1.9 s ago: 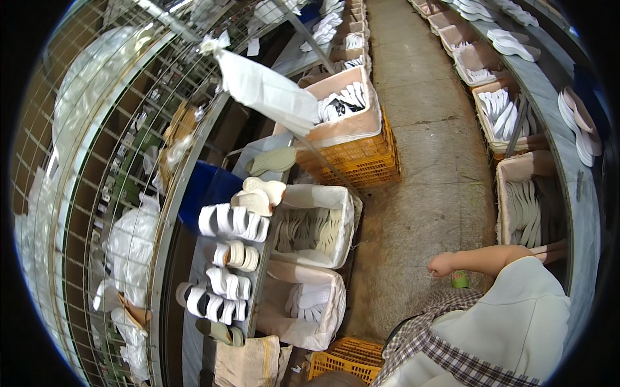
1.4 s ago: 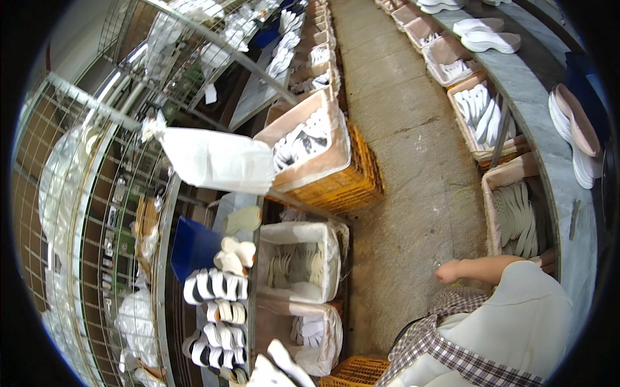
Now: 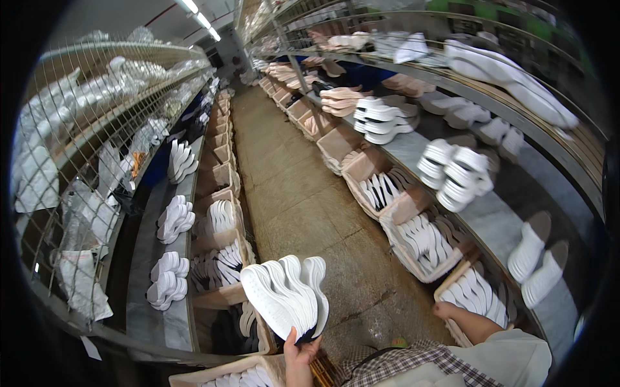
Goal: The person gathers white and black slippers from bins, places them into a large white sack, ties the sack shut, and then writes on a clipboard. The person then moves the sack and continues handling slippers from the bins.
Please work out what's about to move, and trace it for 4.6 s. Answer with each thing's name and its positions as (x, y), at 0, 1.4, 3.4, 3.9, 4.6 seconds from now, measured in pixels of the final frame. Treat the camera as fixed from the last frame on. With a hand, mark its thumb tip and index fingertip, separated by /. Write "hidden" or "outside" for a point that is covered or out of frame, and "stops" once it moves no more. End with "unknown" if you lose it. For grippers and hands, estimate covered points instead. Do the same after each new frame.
stack of white slipper soles: (286, 295) (203, 213) hidden hidden hidden
large white woven sack: (223, 215) (223, 215) (219, 201) (215, 212) (218, 213)
left hand: (292, 327)/(301, 321) (203, 220)/(194, 226) (208, 220)/(211, 221) (184, 236)/(185, 240) (195, 242)/(197, 247)
right hand: (434, 316)/(435, 315) (273, 188)/(277, 189) (222, 176)/(223, 179) (208, 172)/(206, 175) (223, 169)/(223, 171)

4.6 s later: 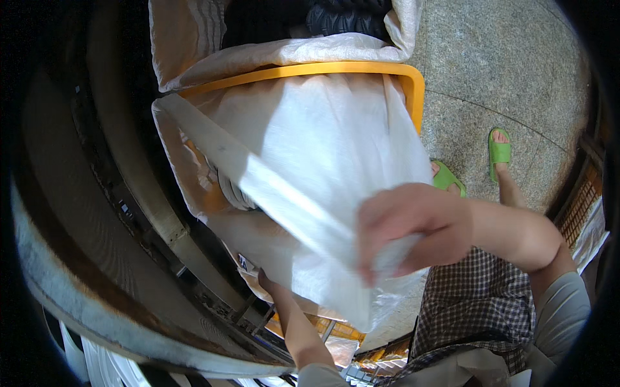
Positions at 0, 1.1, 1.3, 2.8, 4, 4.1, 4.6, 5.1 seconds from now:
large white woven sack: (305, 193) (322, 197) (330, 198) hidden hidden hidden hidden (603, 177)
left hand: (262, 262)/(266, 259) (294, 260)/(272, 262) (263, 234)/(234, 242) outside/(343, 386) unknown
right hand: (387, 262)/(378, 250) (473, 233)/(465, 239) (450, 141)/(453, 134) unknown

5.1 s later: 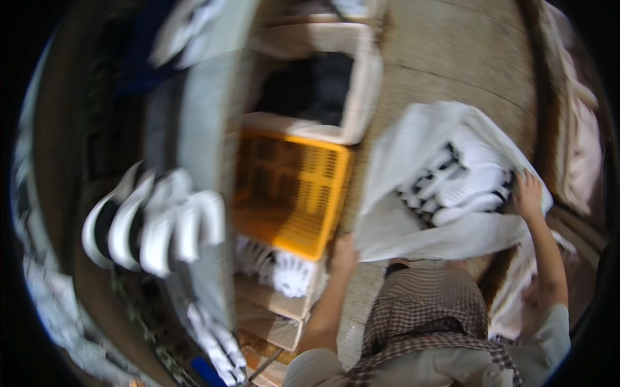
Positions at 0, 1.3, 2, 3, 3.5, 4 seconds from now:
large white woven sack: (448, 184) (496, 214) (456, 184) (487, 175) (597, 200) hidden
stack of black-and-white slipper soles: (155, 223) (332, 224) (452, 191) (449, 180) hidden hidden
left hand: (357, 253)/(350, 237) (321, 217)/(332, 201) (439, 186)/(428, 160) (373, 120)/(371, 121) (462, 102)/(444, 122) outside
right hand: (517, 196)/(520, 176) (353, 258)/(389, 188) (482, 242)/(483, 243) (500, 283)/(499, 290) (554, 291)/(552, 282) unknown

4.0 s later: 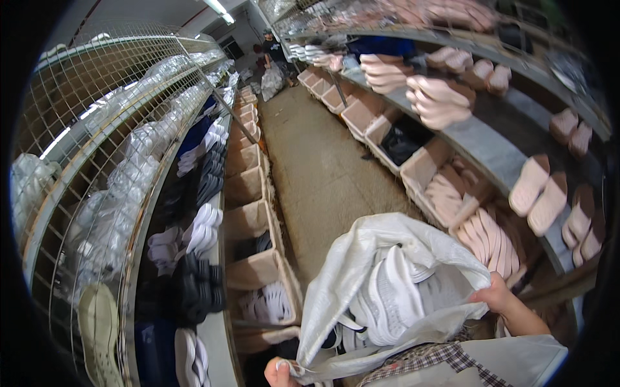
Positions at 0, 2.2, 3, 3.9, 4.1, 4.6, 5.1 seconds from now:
large white woven sack: (387, 295) (262, 68) (261, 63) (262, 60) (262, 59) (265, 61) (275, 69)
left hand: (283, 361)/(289, 363) (239, 79)/(240, 82) (242, 73)/(242, 74) (248, 66)/(249, 67) (248, 65)/(249, 66) (255, 65)/(255, 65) (264, 73)/(264, 74)
right hand: (473, 299)/(467, 286) (276, 63)/(278, 63) (268, 59)/(269, 59) (270, 56)/(270, 56) (270, 55)/(270, 55) (274, 56)/(275, 56) (283, 64)/(285, 65)

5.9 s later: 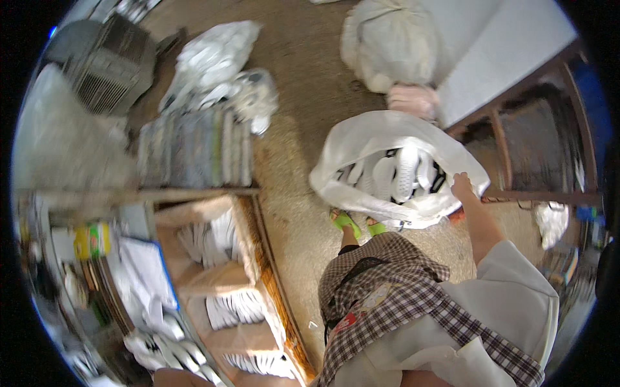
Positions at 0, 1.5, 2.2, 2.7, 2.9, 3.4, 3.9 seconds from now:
large white woven sack: (397, 169) (213, 245) (213, 245) (213, 245) (213, 245) (213, 245) hidden
clipboard's top paper sheet: hidden (98, 317) (124, 288) (108, 300) (105, 302) (79, 311) (79, 311)
right hand: (454, 188)/(454, 182) (160, 329)/(172, 318) (281, 273)/(290, 269) (264, 287)/(269, 286) (250, 270)/(247, 268) (133, 231)/(128, 229) (122, 246)/(127, 245)

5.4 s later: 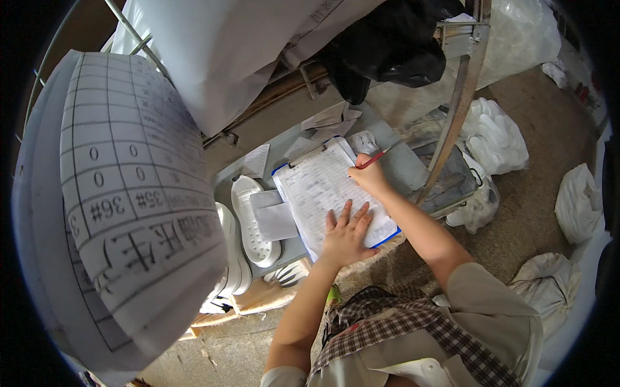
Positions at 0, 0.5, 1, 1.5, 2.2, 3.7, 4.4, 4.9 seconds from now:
red pen: (372, 161) (381, 164) (384, 191) (389, 235) hidden (426, 229) (371, 227) (381, 219)
folded white paper form: (274, 215) (274, 214) (282, 207) (340, 233) hidden (392, 176) (322, 209) (330, 213)
left hand: (375, 251)/(369, 213) (287, 242)/(283, 226) (253, 205)/(248, 202) (326, 241)/(324, 232) (339, 254)/(350, 235) (353, 233)/(340, 208) (334, 241)/(330, 224) (329, 236)/(323, 225)
right hand: (349, 170)/(356, 172) (348, 156)/(349, 159) (350, 178)/(342, 177) (360, 231)/(356, 222) (342, 118)/(342, 118) (419, 200)/(423, 192) (355, 228)/(350, 210) (364, 212)/(361, 204)

